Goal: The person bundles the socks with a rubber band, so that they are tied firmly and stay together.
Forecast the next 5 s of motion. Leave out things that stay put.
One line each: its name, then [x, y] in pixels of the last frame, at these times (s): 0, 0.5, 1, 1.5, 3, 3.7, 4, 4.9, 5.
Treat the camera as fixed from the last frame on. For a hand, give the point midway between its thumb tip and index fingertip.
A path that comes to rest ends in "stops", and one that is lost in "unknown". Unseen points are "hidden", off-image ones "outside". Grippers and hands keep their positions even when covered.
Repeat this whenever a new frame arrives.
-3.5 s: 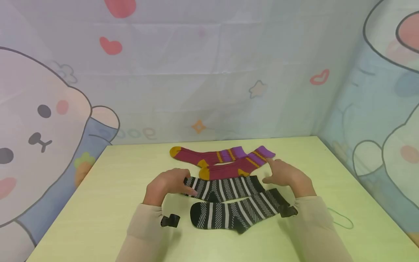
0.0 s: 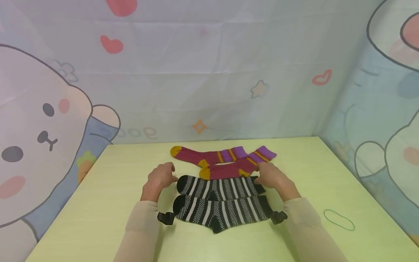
black and white striped sock: [219, 189] [219, 189] [219, 189] [219, 189] [223, 187] [222, 206] [221, 208] [220, 212] [220, 213]
left hand: [176, 173] [180, 176] [182, 180] [182, 176] [186, 178] [183, 192] [182, 196] [179, 198] [179, 198]
right hand: [251, 174] [250, 178] [250, 179] [250, 175] [260, 176] [263, 188] [262, 192] [261, 196] [260, 196]

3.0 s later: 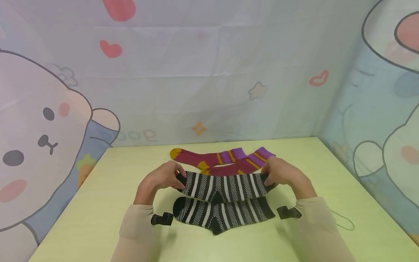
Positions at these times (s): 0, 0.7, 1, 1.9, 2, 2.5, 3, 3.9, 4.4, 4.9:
black and white striped sock: [222, 188] [221, 207] [220, 209] [220, 214] [220, 214] [220, 214] [220, 213] [222, 209] [222, 204] [223, 204]
left hand: [185, 180] [183, 194] [181, 197] [179, 200] [178, 200] [180, 201] [180, 201] [183, 197] [184, 191] [186, 187]
right hand: [259, 177] [262, 189] [262, 193] [260, 197] [260, 197] [259, 200] [257, 194] [257, 185] [257, 181] [260, 178]

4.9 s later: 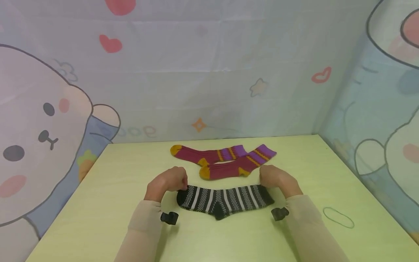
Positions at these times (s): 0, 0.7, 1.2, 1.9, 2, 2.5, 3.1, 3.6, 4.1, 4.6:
maroon sock with purple cuff: [239, 167] [239, 167] [238, 169] [238, 168] [238, 168] [237, 167] [232, 169] [227, 182] [227, 193] [225, 198]
left hand: [186, 183] [199, 166] [204, 169] [204, 169] [205, 168] [206, 162] [199, 161] [191, 167] [186, 177] [182, 183]
right hand: [260, 176] [260, 147] [258, 150] [264, 150] [264, 149] [262, 149] [263, 150] [261, 162] [267, 172] [268, 181]

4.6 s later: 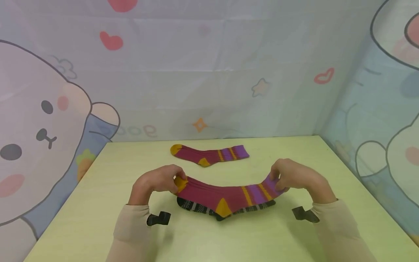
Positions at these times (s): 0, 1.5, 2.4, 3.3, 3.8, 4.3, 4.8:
left hand: [182, 183] [177, 185] [178, 189] [179, 192] [178, 193] [176, 186] [185, 176]
right hand: [269, 182] [263, 189] [264, 189] [265, 191] [267, 192] [261, 186] [254, 176]

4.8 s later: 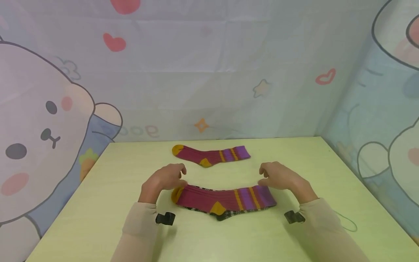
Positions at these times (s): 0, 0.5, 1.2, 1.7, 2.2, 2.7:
left hand: [186, 176] [188, 170] [189, 157] [187, 152] [185, 146] [182, 145]
right hand: [255, 177] [254, 170] [249, 157] [244, 151] [240, 148] [244, 146]

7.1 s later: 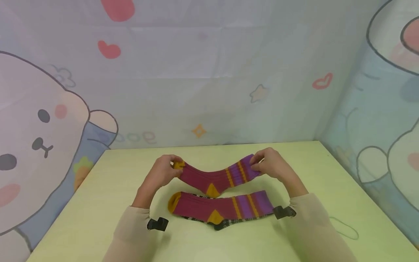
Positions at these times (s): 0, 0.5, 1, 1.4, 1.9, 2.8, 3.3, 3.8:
maroon sock with purple cuff: [215, 181] [215, 186] [217, 191] [217, 197] [219, 204] [219, 207] stops
left hand: [184, 165] [181, 169] [181, 175] [179, 178] [182, 184] [182, 187] [180, 187] [180, 190]
right hand: [247, 164] [252, 161] [255, 167] [258, 172] [258, 177] [253, 182] [256, 186] [257, 196]

